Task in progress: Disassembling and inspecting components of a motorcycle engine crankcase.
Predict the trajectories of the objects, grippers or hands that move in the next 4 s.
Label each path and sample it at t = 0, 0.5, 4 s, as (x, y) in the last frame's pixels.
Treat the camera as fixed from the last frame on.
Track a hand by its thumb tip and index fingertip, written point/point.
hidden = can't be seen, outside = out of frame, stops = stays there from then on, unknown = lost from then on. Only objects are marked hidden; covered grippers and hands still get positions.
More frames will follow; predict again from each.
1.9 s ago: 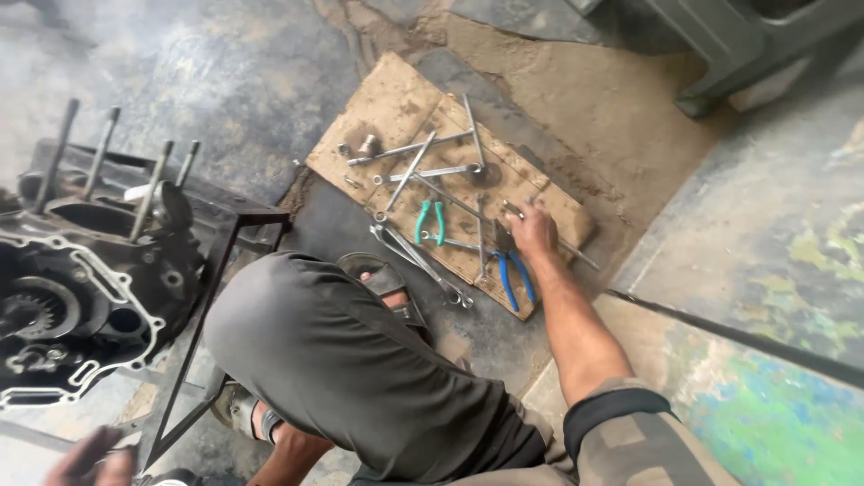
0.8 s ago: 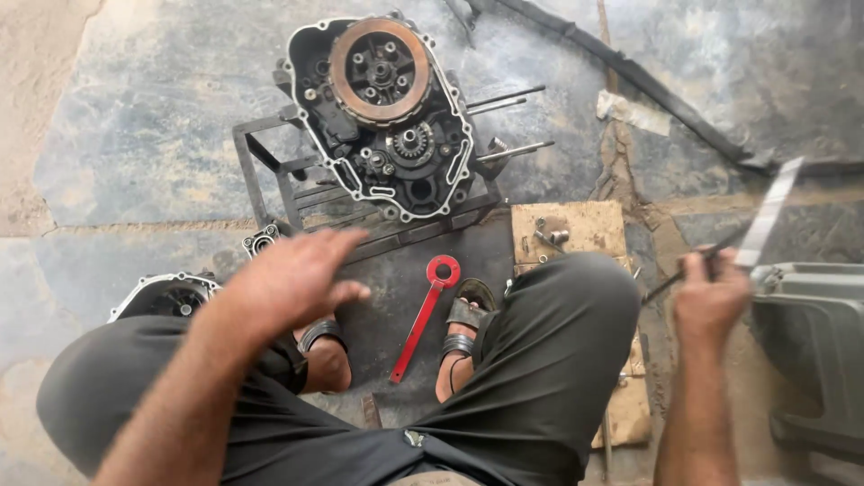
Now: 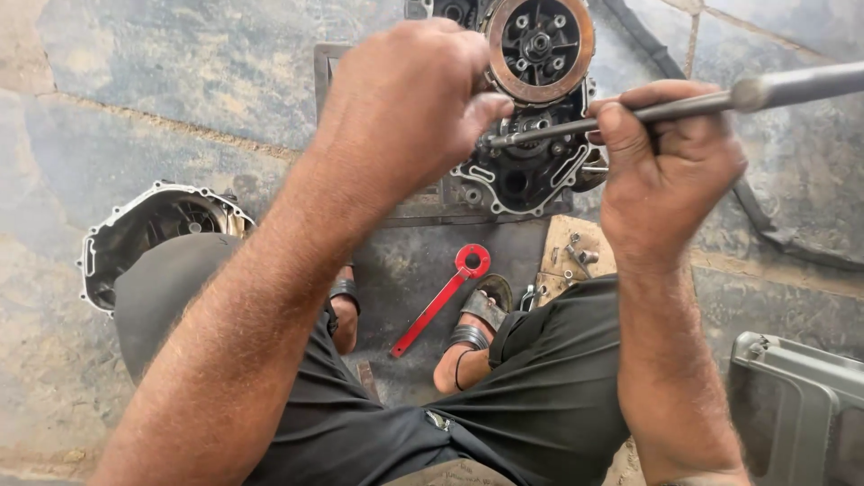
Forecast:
long steel T-handle socket wrench: (641, 116) (639, 106) (709, 165)
left hand: (504, 105)/(458, 87) (540, 140)/(538, 98) (603, 194)/(613, 102)
right hand: (607, 100)/(625, 96) (588, 94)/(609, 92) (621, 107)/(632, 108)

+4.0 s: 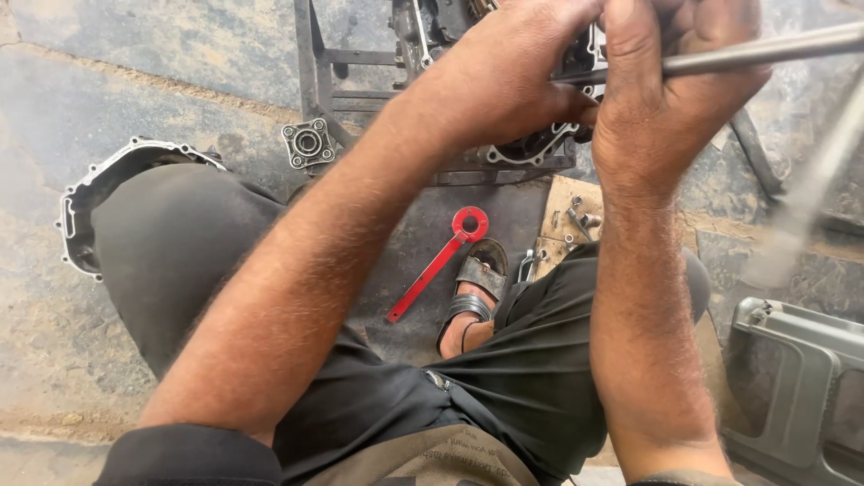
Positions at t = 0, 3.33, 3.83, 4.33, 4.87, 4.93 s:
long steel T-handle socket wrench: (715, 59) hidden (390, 139) hidden hidden hidden
right hand: outside (635, 169)/(639, 158) (676, 70)/(688, 57) (513, 95)/(521, 81) (521, 98)/(540, 67) (522, 98)/(541, 64)

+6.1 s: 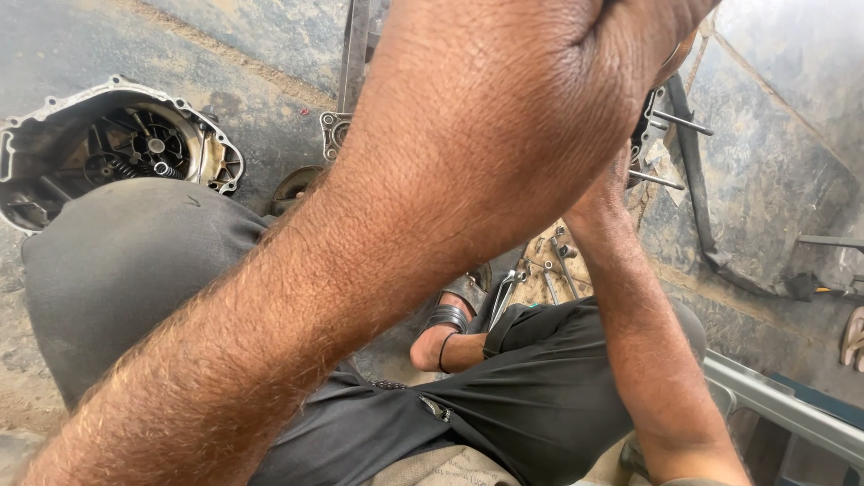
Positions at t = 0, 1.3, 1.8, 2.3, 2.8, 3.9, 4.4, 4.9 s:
long steel T-handle socket wrench: hidden hidden (550, 137) (548, 16) outside (537, 324) (554, 353) (538, 366)
left hand: (664, 9)/(659, 25) outside/(605, 17) outside/(623, 23) (671, 6)/outside outside (447, 210)/(431, 171) (520, 159)/(518, 119) (437, 175)/(432, 141)
right hand: (533, 131)/(564, 98) (536, 123)/(554, 113) (550, 121)/(548, 115) (514, 124)/(537, 132) (626, 130)/(621, 121) (533, 332)/(531, 334) (528, 348)/(541, 356) (489, 340)/(502, 348)

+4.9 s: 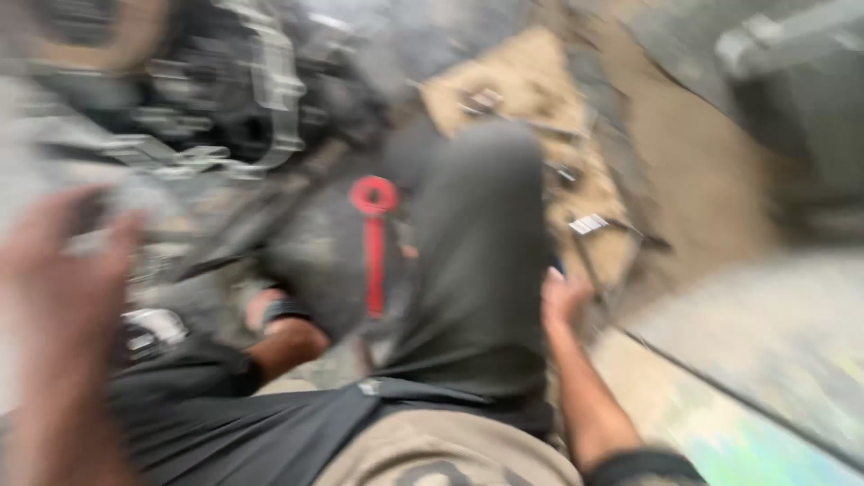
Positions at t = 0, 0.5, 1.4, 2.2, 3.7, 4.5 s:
blue-handled pliers: (555, 270) (573, 261) outside outside (92, 30) (123, 50)
right hand: (551, 272)/(574, 274) (551, 272)/(569, 269) outside outside outside (232, 60)/(231, 30)

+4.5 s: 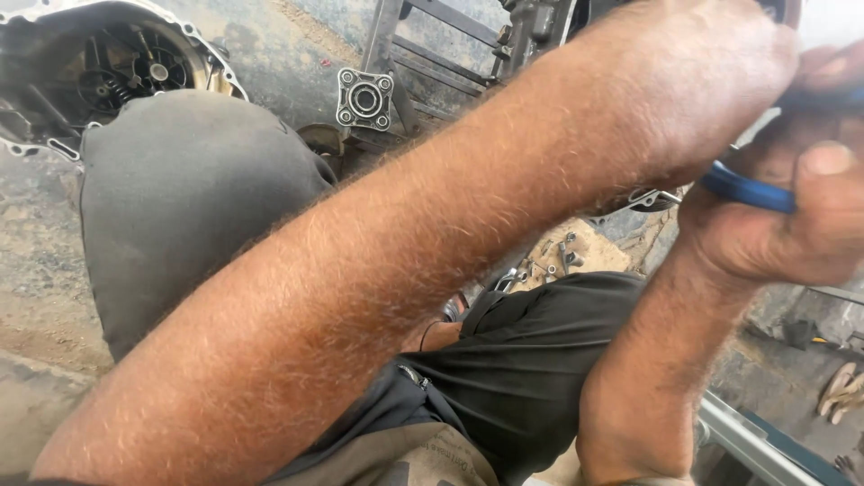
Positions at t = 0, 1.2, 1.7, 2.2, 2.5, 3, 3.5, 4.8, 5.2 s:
blue-handled pliers: (763, 149) hidden outside outside outside outside outside (841, 251) (838, 244)
small dark round metal engine part: hidden hidden (805, 221) outside outside outside (746, 221) (758, 286) (753, 297)
left hand: (698, 133)/(740, 79) outside (756, 300)/(744, 215) unknown

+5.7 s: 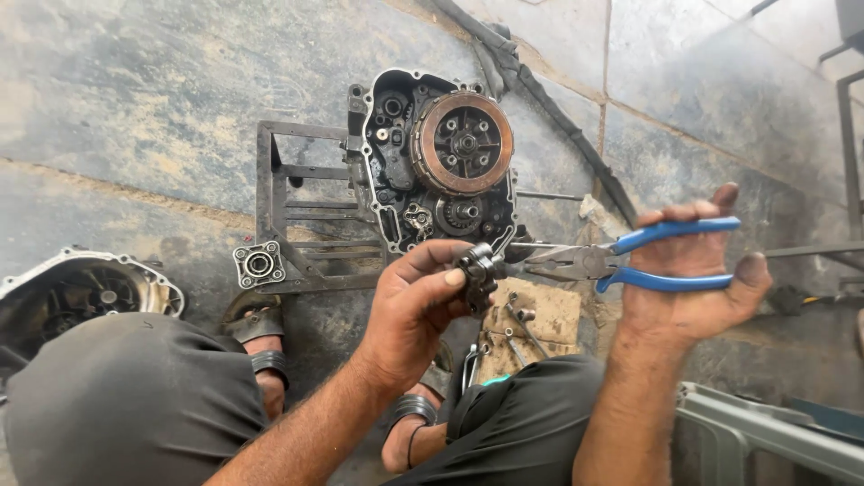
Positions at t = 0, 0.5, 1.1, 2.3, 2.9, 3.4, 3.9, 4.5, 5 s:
blue-handled pliers: (624, 262) (420, 386) (468, 354) stops
small dark round metal engine part: (478, 274) (446, 240) (466, 245) (508, 268) (513, 270) (517, 274) stops
left hand: (457, 273)/(477, 253) (441, 254)/(437, 218) (468, 265)/(457, 231) (503, 285)/(507, 245) (504, 292)/(508, 246) (508, 296)/(512, 251) (508, 298)/(510, 253) stops
right hand: (765, 261)/(727, 206) (428, 401)/(405, 373) (416, 397)/(402, 369) (526, 262)/(523, 247) (529, 270)/(523, 249) (538, 273)/(529, 255) (537, 275)/(532, 255) (539, 275)/(532, 259) (539, 278)/(528, 262)

